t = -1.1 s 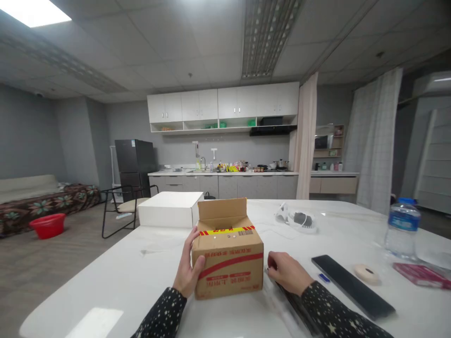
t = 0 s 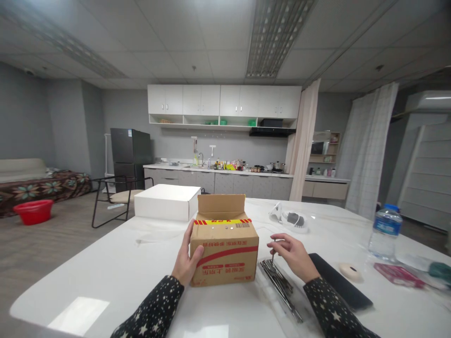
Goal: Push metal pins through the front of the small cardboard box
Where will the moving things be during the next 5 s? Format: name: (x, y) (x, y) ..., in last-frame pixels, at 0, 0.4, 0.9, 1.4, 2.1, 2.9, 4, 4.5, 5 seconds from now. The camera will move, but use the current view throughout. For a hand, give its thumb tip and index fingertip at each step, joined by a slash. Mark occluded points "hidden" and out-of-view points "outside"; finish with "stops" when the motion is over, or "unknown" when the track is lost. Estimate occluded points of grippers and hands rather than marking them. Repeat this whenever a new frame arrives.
metal pin: (273, 253) (264, 217) (232, 217) (229, 220) stops
right hand: (271, 242)/(271, 240) (272, 204)/(270, 201) (233, 204)/(233, 199) (229, 209)/(229, 201) (228, 209)/(230, 205) (227, 212)/(227, 206) (227, 212)/(226, 206) (224, 216)/(225, 207) (223, 215)/(224, 204)

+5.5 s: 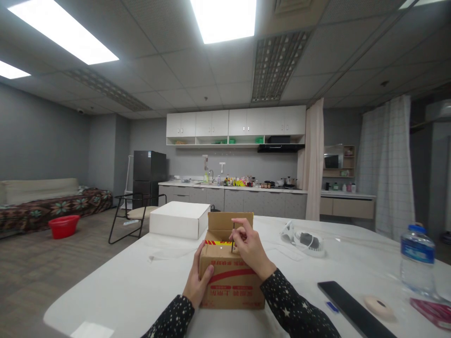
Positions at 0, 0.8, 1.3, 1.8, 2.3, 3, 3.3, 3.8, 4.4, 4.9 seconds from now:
right hand: (233, 231)/(230, 223) (233, 232)/(230, 223) (234, 231)/(232, 224) (234, 230)/(232, 224) (233, 233)/(231, 225) (234, 232)/(232, 225) (234, 232)/(234, 226) (231, 237)/(227, 230) (237, 229)/(240, 224) (236, 225)/(236, 220)

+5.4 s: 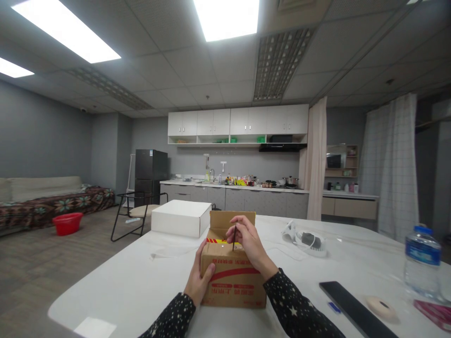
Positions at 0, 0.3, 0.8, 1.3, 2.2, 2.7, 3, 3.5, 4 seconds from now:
right hand: (236, 223)/(233, 224) (237, 218)/(233, 226) (239, 220)/(242, 231) (236, 222)/(241, 231) (234, 221)/(239, 230) stops

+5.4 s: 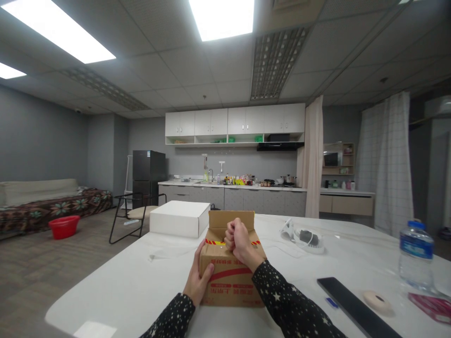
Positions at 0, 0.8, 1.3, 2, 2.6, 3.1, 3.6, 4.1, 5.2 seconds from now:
right hand: (231, 223)/(234, 232) (230, 225)/(228, 230) (239, 229)/(234, 228) (236, 234)/(235, 239) (236, 241)/(237, 248) (238, 252)/(237, 256) (243, 258)/(232, 253) (276, 262)/(284, 273) (295, 301)/(291, 299)

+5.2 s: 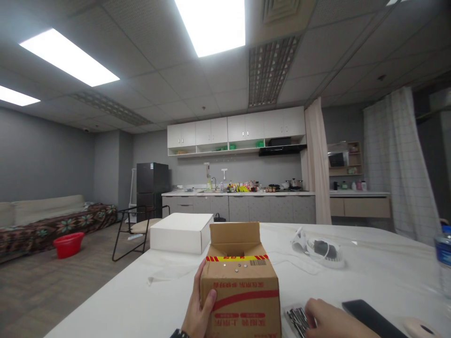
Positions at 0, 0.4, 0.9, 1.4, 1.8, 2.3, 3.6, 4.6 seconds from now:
metal pin: hidden hidden hidden hidden (305, 301) (306, 302) (288, 252) (249, 251)

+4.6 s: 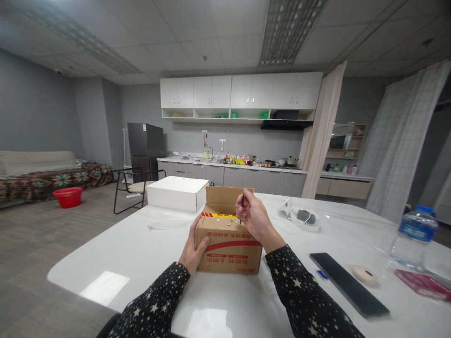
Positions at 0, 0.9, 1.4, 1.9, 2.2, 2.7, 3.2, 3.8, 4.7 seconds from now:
metal pin: (242, 209) (240, 220) (238, 221) (238, 222) stops
right hand: (242, 189)/(240, 202) (241, 195)/(244, 207) (236, 197)/(241, 209) (240, 197)/(245, 208) (236, 199)/(240, 211) (236, 201)/(242, 210) (235, 200)/(240, 212) (235, 201)/(241, 211) (239, 201)/(245, 211)

